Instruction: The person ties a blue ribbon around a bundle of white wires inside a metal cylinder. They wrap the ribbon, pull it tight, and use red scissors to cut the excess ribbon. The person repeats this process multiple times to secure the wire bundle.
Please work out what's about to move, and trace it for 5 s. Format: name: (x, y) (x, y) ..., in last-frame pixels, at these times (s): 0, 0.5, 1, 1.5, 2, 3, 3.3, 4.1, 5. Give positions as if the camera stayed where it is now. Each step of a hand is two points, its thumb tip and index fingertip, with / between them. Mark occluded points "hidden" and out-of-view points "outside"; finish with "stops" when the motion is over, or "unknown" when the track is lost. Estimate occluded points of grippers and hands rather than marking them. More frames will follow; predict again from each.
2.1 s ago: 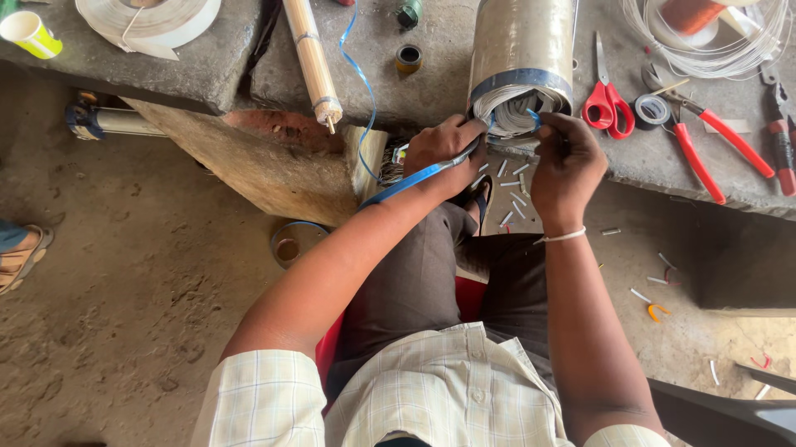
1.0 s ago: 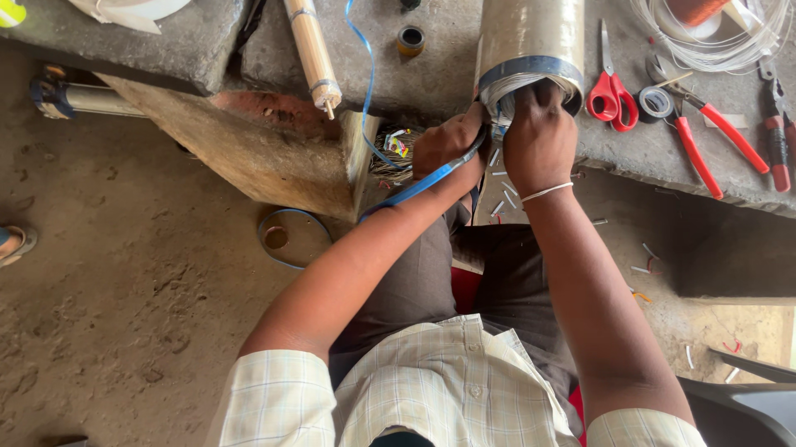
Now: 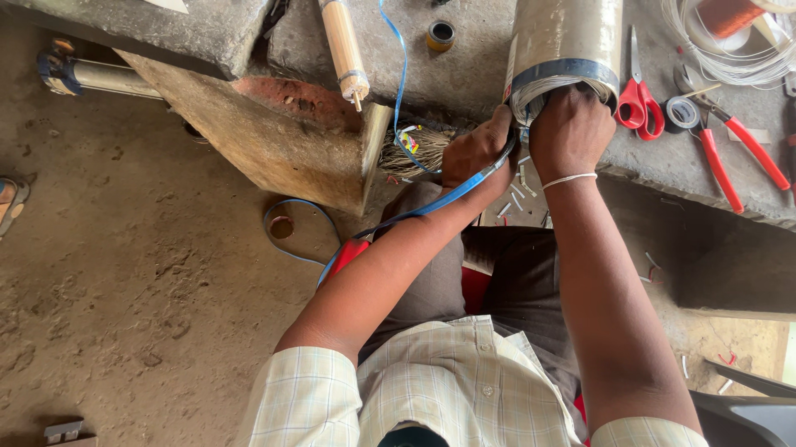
blue ribbon: (524, 134) (523, 134) (515, 139) (515, 135) (392, 80) (528, 129) (529, 132) (526, 145) (528, 145)
blue and black flat cable: (460, 190) (461, 189) (451, 187) (447, 191) (449, 191) (444, 201) (443, 200) (443, 175) (412, 166)
left hand: (513, 133)/(507, 117) (519, 131)/(511, 114) (510, 136)/(502, 106) (494, 142)/(505, 115) (499, 138)/(499, 133) (514, 168)/(510, 161) (526, 166)/(509, 164) (520, 125)/(505, 135) (514, 157)/(519, 166)
right hand: (556, 104)/(555, 104) (550, 108)/(549, 104) (547, 111)/(547, 111) (544, 111)/(544, 109) (540, 108)/(542, 107) (524, 151)/(512, 148) (527, 153)/(518, 151) (523, 173)/(509, 168) (529, 181)/(520, 175)

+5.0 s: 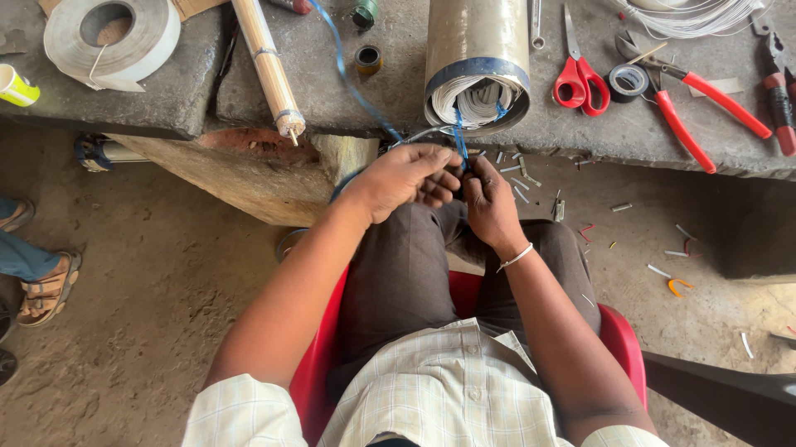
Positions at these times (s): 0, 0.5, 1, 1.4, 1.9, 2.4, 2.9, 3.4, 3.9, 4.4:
metal cylinder with white wires: (478, 60) (476, 51) (479, 50) (478, 41) stops
blue ribbon: (460, 143) (373, 111) (444, 190) (466, 147) (469, 155) (468, 151) (464, 139) (465, 148) (486, 144) (399, 101)
left hand: (443, 157)/(456, 164) (475, 119)/(471, 118) (475, 119)/(475, 118) (447, 145)/(442, 136) (454, 151)/(455, 127) (448, 137)/(454, 125) (451, 132)/(463, 118) (452, 137)/(458, 134) (470, 139)/(478, 127) (457, 145)/(455, 139)
right hand: (472, 177)/(463, 173) (472, 178)/(464, 163) (471, 181)/(460, 168) (469, 178)/(462, 179) (470, 177)/(465, 175) (476, 173)/(465, 177) (473, 130)/(466, 132) (474, 148)/(467, 144) (472, 148)/(462, 146) (468, 148)/(462, 153)

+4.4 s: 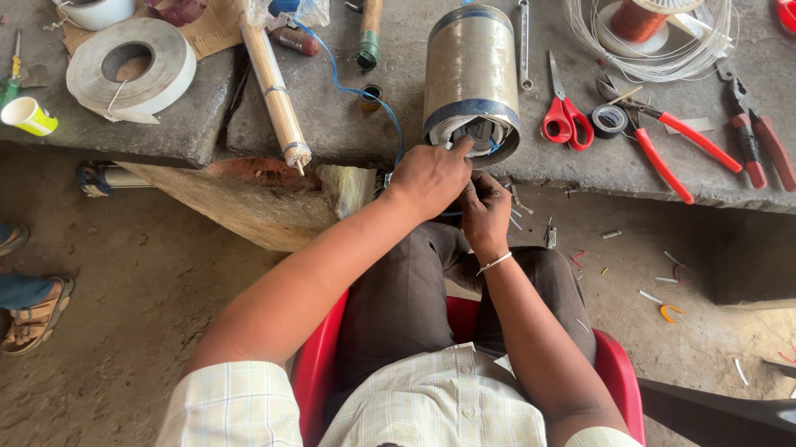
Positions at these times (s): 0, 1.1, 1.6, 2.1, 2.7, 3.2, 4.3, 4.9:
blue ribbon: (398, 134) (397, 121) (402, 133) (461, 153) (464, 159) (469, 218) (459, 156) (453, 169)
left hand: (453, 176)/(451, 169) (466, 160)/(462, 157) (460, 183)/(453, 176) (459, 160)/(468, 172) (457, 178)/(468, 170) (464, 182)/(464, 173) (447, 162)/(454, 178) (452, 198)/(454, 208)
right hand: (463, 178)/(457, 183) (467, 173)/(464, 183) (462, 177)/(460, 173) (463, 183)/(465, 169) (458, 203)/(459, 192) (476, 182)/(475, 186) (474, 153)/(492, 164) (481, 140)/(488, 153)

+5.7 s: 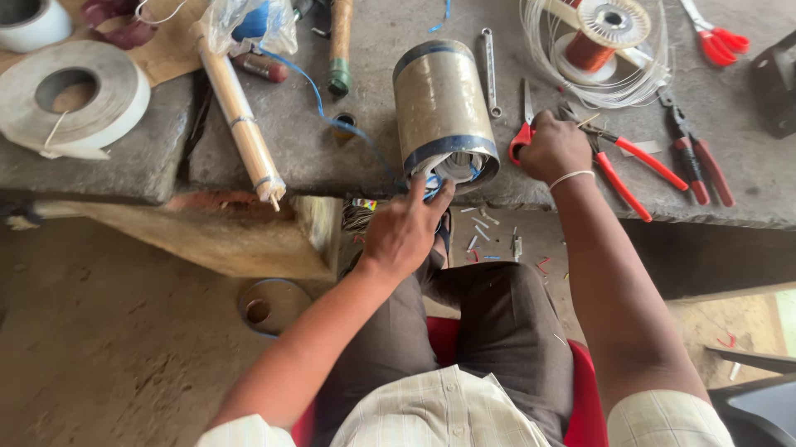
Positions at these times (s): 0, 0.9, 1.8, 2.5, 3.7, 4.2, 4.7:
metal cylinder with white wires: (444, 114) (450, 117) (450, 117) (450, 117) (450, 117) (444, 98) (462, 108)
blue ribbon: (432, 186) (439, 184) (435, 187) (427, 188) (353, 158) stops
red scissors: (525, 130) (455, 267) (434, 266) (422, 232) (542, 144) (548, 148) (548, 148)
left hand: (424, 213)/(445, 180) (418, 207)/(425, 186) (429, 188)/(424, 188) (421, 191)/(419, 188) (391, 210)/(388, 169) (447, 150)/(477, 127) (453, 163)/(447, 124)
right hand: (530, 146)/(543, 128) (483, 298)/(446, 289) (459, 290)/(430, 287) (447, 257)/(405, 248) (532, 169)/(547, 131) (456, 167)/(486, 110) (465, 172)/(498, 114)

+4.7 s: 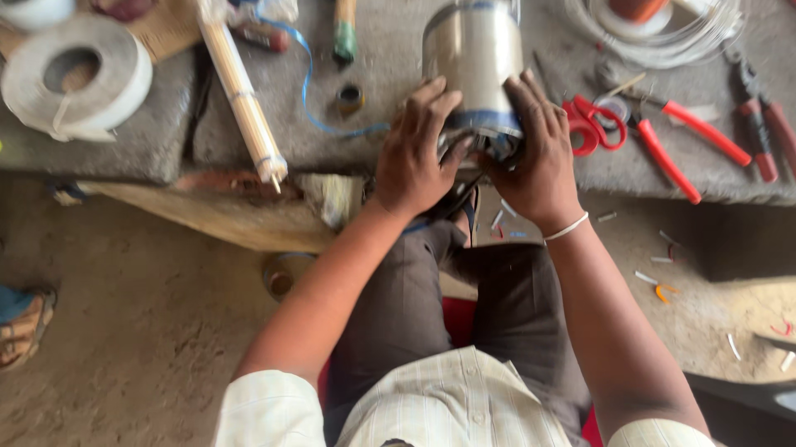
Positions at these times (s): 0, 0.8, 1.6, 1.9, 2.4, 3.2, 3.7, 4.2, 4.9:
metal cylinder with white wires: (473, 75) (470, 103) (476, 101) (476, 101) (512, 100) (474, 84) (458, 87) (461, 90) (455, 87)
blue and black flat cable: (420, 225) (435, 216) (416, 189) (423, 186) (429, 194) (387, 187) (371, 222) (357, 254) hidden
left hand: (466, 138)/(457, 94) (440, 237)/(424, 205) (401, 173)/(395, 186) (424, 188)/(426, 186) (460, 155)/(477, 125) (439, 146)/(424, 73) (416, 185)/(419, 172) (421, 170)/(428, 145) (436, 161)/(435, 159)
right hand: (479, 149)/(516, 80) (494, 161)/(522, 94) (452, 190)/(460, 168) (457, 185)/(460, 171) (464, 180)/(474, 148) (439, 170)/(435, 150) (459, 168)/(458, 155) (460, 166)/(455, 149) (461, 190)/(460, 152)

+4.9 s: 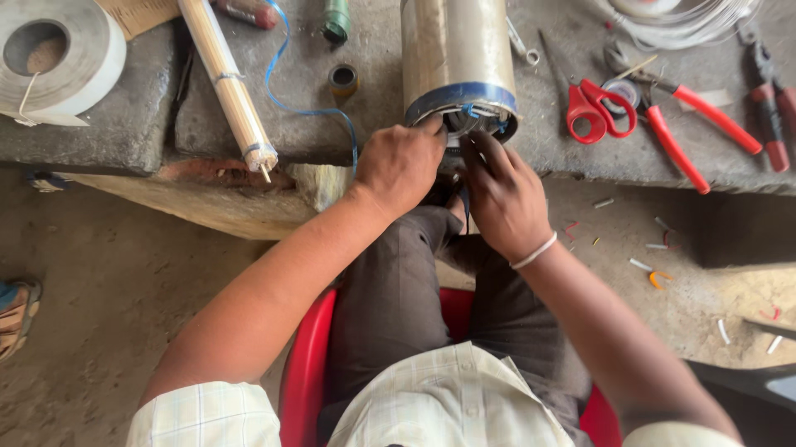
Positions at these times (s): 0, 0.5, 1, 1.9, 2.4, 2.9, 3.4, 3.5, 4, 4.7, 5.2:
blue ribbon: (317, 112) (317, 112) (317, 112) (333, 150) (319, 142) (343, 112) (336, 152) (338, 147) (583, 179) (455, 191) (543, 240)
left hand: (435, 147)/(434, 145) (426, 151)/(439, 120) (432, 158)/(443, 134) (445, 157)/(446, 145) (444, 156)/(448, 140) (448, 155)/(451, 143) (443, 159)/(450, 139) (441, 158)/(449, 138) (440, 163)/(452, 140) (443, 162)/(446, 153) (444, 165)/(449, 157)
right hand: (463, 178)/(462, 137) (471, 151)/(472, 135) (476, 119)/(506, 88) (376, 206)/(373, 189) (338, 186)/(326, 180) (412, 180)/(393, 178) (350, 190)/(343, 186) (360, 190)/(354, 192) (566, 201)/(607, 181) (501, 158)/(513, 160) (568, 198)/(569, 197)

